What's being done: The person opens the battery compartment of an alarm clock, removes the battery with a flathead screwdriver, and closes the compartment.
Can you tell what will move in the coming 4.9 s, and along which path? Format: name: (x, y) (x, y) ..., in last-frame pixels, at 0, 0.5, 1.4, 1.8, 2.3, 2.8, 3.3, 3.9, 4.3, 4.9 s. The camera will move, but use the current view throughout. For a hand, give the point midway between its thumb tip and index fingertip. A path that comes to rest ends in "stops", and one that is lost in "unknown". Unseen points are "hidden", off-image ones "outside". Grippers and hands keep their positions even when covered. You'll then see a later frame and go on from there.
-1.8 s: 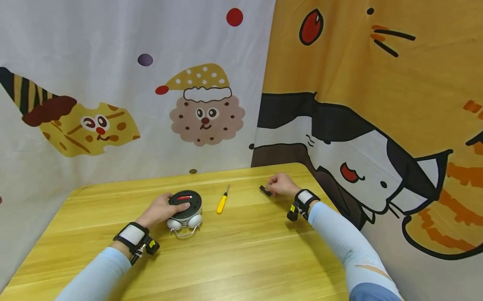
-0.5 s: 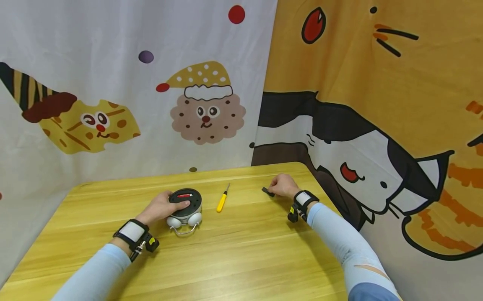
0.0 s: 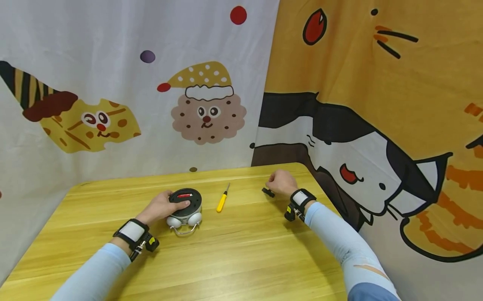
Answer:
yellow-handled flathead screwdriver: (223, 198) (223, 198) (223, 198) (223, 198) (223, 198) (222, 203) (224, 198) (223, 192) (222, 186) (227, 175)
right hand: (271, 186) (261, 184) (235, 194) (228, 197) (223, 201) (224, 202) (225, 202) (226, 196) (227, 192) (228, 176)

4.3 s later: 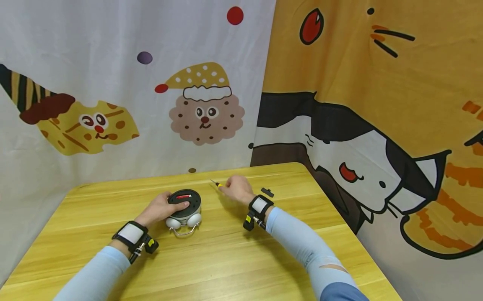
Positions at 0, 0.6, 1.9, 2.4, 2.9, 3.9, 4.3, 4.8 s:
yellow-handled flathead screwdriver: (221, 186) (226, 176) (229, 176) (219, 180) (210, 178) (200, 183) stops
right hand: (226, 192) (227, 177) (232, 163) (222, 164) (212, 164) (199, 171) (193, 174) (197, 171)

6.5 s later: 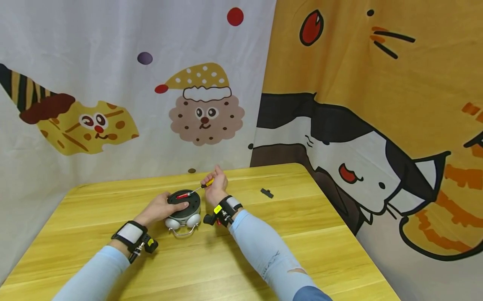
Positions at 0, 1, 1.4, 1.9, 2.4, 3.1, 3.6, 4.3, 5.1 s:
yellow-handled flathead screwdriver: (206, 185) (210, 180) (216, 179) (229, 182) (236, 185) (246, 191) (250, 193) (252, 197) (253, 199)
right hand: (217, 171) (218, 165) (219, 163) (228, 165) (233, 170) (243, 174) (244, 177) (250, 188) (254, 189)

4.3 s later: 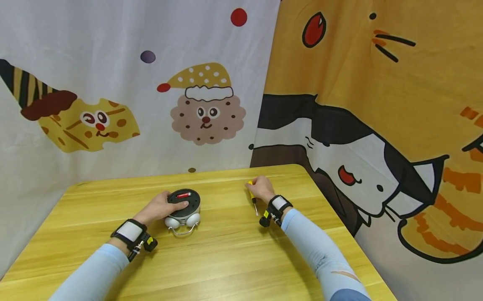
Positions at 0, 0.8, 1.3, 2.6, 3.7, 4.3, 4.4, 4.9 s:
right hand: (250, 188) (254, 189) (253, 190) (238, 185) (201, 193) (191, 195) stops

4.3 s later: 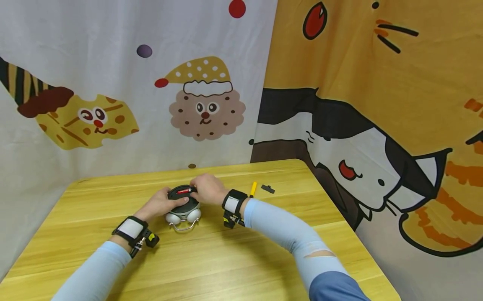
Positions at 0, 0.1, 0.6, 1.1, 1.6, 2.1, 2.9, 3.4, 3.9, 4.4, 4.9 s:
red battery: (184, 191) (184, 191) (185, 190) (184, 191) (184, 191) (184, 191) (189, 187) (202, 183) (216, 182) (226, 185) (231, 189)
right hand: (191, 192) (191, 192) (189, 190) (190, 192) (189, 191) (186, 192) (191, 188) (203, 184) (217, 184) (226, 186) (231, 191)

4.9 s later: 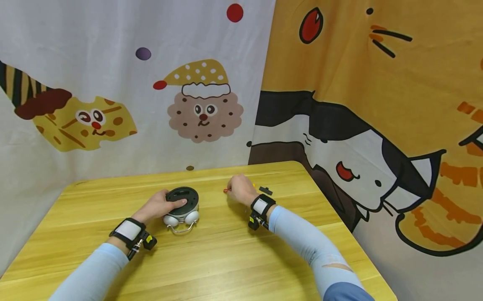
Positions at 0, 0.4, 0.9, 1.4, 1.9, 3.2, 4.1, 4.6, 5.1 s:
right hand: (229, 193) (232, 198) (234, 199) (234, 199) (234, 195) (247, 185) (260, 184) (267, 190) (268, 193)

